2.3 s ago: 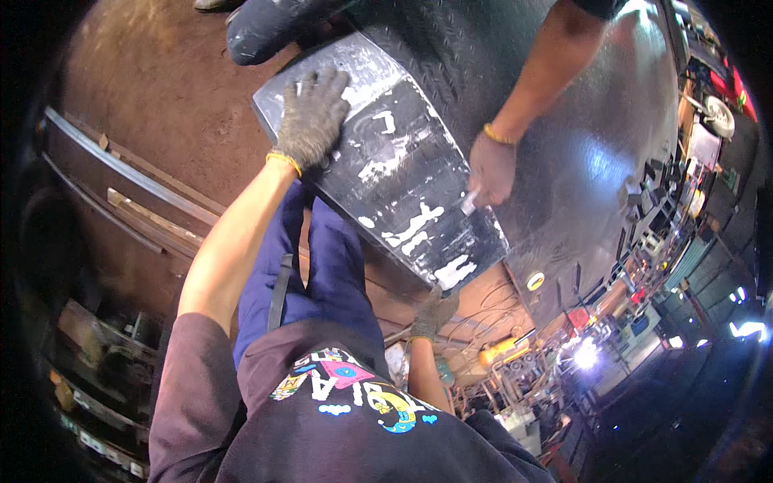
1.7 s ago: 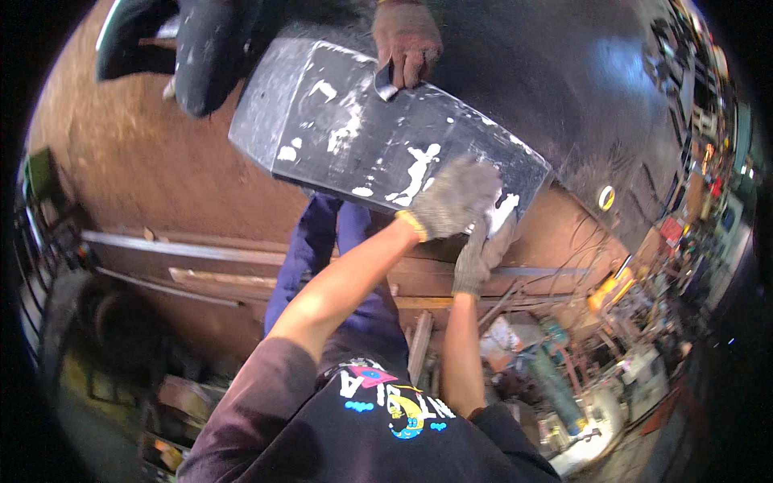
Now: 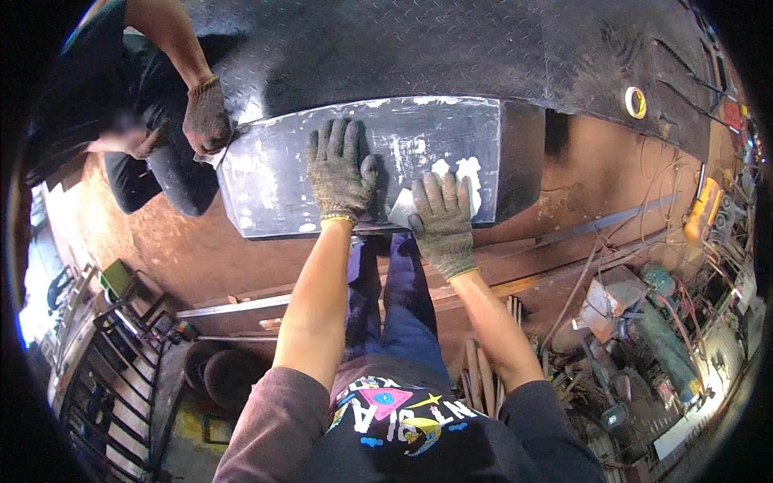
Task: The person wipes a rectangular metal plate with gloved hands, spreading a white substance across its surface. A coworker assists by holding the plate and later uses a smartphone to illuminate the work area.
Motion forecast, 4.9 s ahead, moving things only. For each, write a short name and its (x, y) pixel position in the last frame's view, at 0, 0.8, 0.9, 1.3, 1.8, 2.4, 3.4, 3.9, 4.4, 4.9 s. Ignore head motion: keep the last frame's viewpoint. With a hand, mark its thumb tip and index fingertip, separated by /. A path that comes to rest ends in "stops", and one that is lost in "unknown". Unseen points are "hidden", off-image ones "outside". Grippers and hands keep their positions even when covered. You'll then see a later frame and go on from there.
white sandpaper sheet: (407, 209) (424, 189) (426, 189) (429, 171) (433, 158) (470, 98) (418, 200) (428, 185) (406, 182) (445, 90)
right hand: (422, 201)/(426, 168) (432, 185)/(446, 149) (434, 188)/(446, 152) (435, 174)/(456, 141) (441, 161)/(454, 128) (457, 117)/(474, 89) (428, 194)/(433, 161) (436, 180)/(446, 144) (415, 175)/(413, 140) (452, 93)/(461, 65)

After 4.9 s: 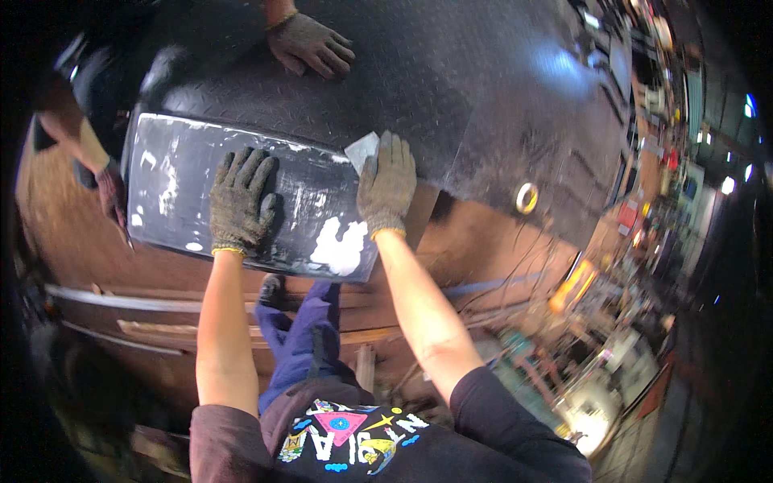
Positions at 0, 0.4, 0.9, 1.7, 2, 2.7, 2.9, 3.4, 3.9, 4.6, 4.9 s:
white sandpaper sheet: (364, 152) (363, 156) (362, 149) (335, 205) (309, 207) (311, 239) (319, 227) (277, 264) (327, 239) (308, 248) (300, 252)
left hand: (272, 195)/(269, 157) (271, 199)/(268, 160) (255, 203)/(229, 185) (417, 283)/(403, 280) (399, 284)/(387, 286) (395, 229)/(380, 242) (374, 219)/(368, 246) (368, 180)/(362, 234) (370, 181)/(364, 235) (367, 179)/(361, 229) (366, 184)/(361, 238)
right hand: (369, 158)/(387, 134) (368, 162)/(383, 137) (368, 150)/(381, 132) (326, 216)/(287, 214) (320, 205)/(285, 214) (330, 222)/(310, 245) (333, 214)/(314, 239) (302, 247)/(277, 266) (339, 228)/(316, 250) (262, 202)/(231, 211) (311, 226)/(288, 241)

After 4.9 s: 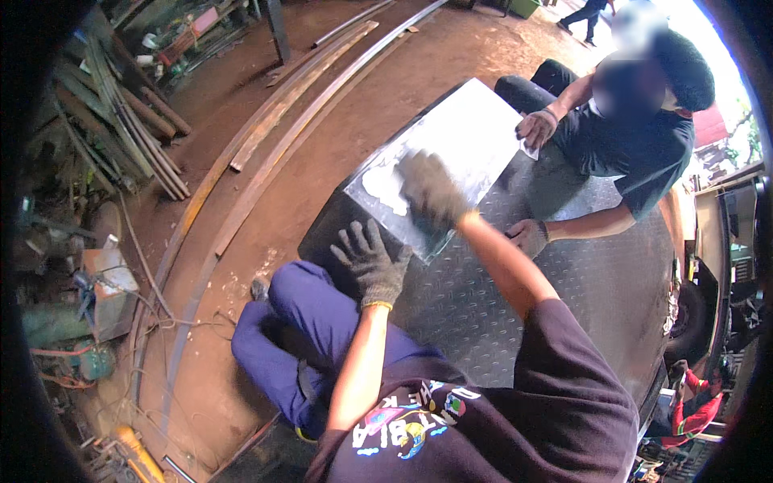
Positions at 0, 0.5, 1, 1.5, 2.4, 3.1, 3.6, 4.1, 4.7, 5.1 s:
left hand: (412, 249)/(370, 221) (417, 250)/(378, 218) (421, 241)/(384, 213) (442, 233)/(416, 198) (452, 218)/(437, 189) (442, 213)/(424, 185) (391, 177)/(373, 155) (421, 207)/(409, 177) (459, 232)/(453, 199) (456, 236)/(448, 202)
right hand: (409, 185)/(407, 163) (387, 175)/(385, 147) (400, 186)/(390, 159) (486, 215)/(492, 195) (520, 308)/(540, 309) stops

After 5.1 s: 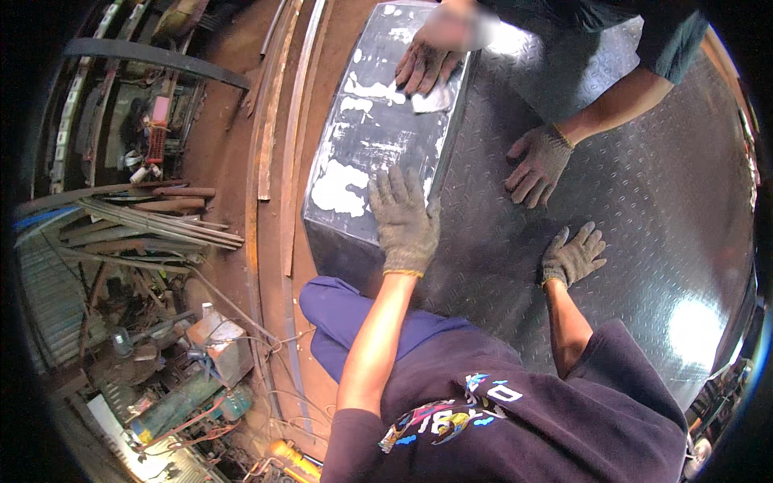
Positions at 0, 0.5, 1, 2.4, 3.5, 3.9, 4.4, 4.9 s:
white sandpaper sheet: hidden hidden hidden hidden hidden (430, 208) (450, 191) (439, 196)
left hand: (436, 197)/(408, 165) (440, 197)/(411, 165) (444, 192)/(415, 158) (441, 199)/(415, 163) (450, 128)/(421, 96) (437, 203)/(413, 165) (452, 185)/(427, 145) (442, 192)/(418, 156)

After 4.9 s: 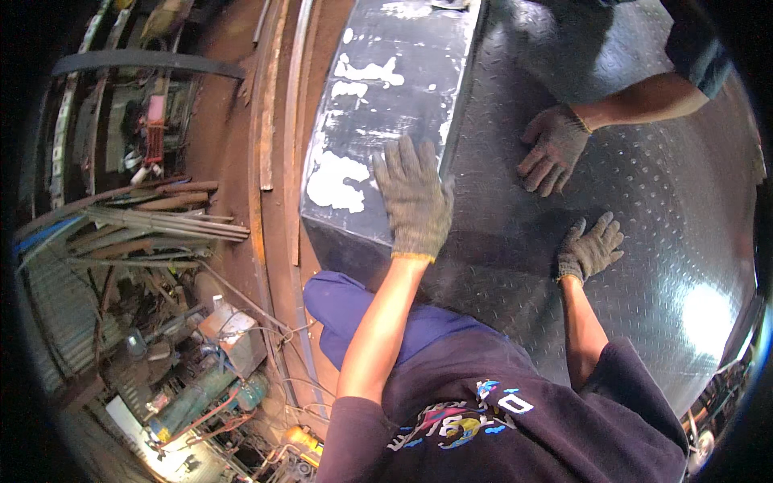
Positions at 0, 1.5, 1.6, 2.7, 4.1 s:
white sandpaper sheet: (446, 185) (416, 161) (416, 161) (325, 141) hidden
left hand: (449, 179)/(420, 141) (393, 231)/(349, 230) (399, 227)/(352, 226) (417, 216)/(365, 211) (410, 224)/(366, 214)
right hand: (582, 220)/(610, 213) (470, 169)/(469, 133) (452, 167)/(449, 129) (338, 152)/(318, 125) (383, 85)/(372, 64)

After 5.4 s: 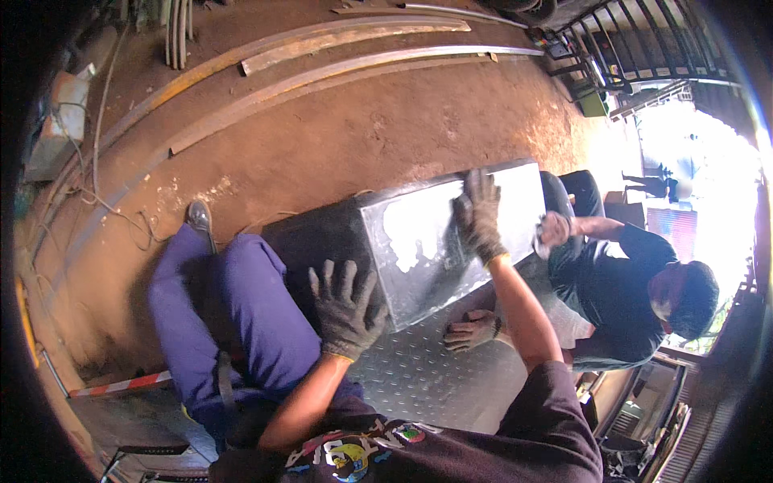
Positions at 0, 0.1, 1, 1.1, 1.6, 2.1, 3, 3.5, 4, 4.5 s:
left hand: (382, 309)/(372, 274) (377, 308)/(364, 272) (384, 307)/(375, 271) (382, 307)/(372, 272) (388, 306)/(379, 270) (378, 307)/(370, 273) (386, 298)/(381, 263) (378, 295)/(374, 261) (378, 296)/(372, 262) (384, 291)/(378, 259)
right hand: (465, 192)/(478, 167) (458, 193)/(471, 165) (477, 200)/(491, 176) (459, 218)/(468, 188) (499, 187)/(513, 171) (450, 203)/(460, 175) (397, 202)/(394, 171) (397, 201)/(397, 171) (406, 213)/(407, 181) (448, 172)/(461, 150)

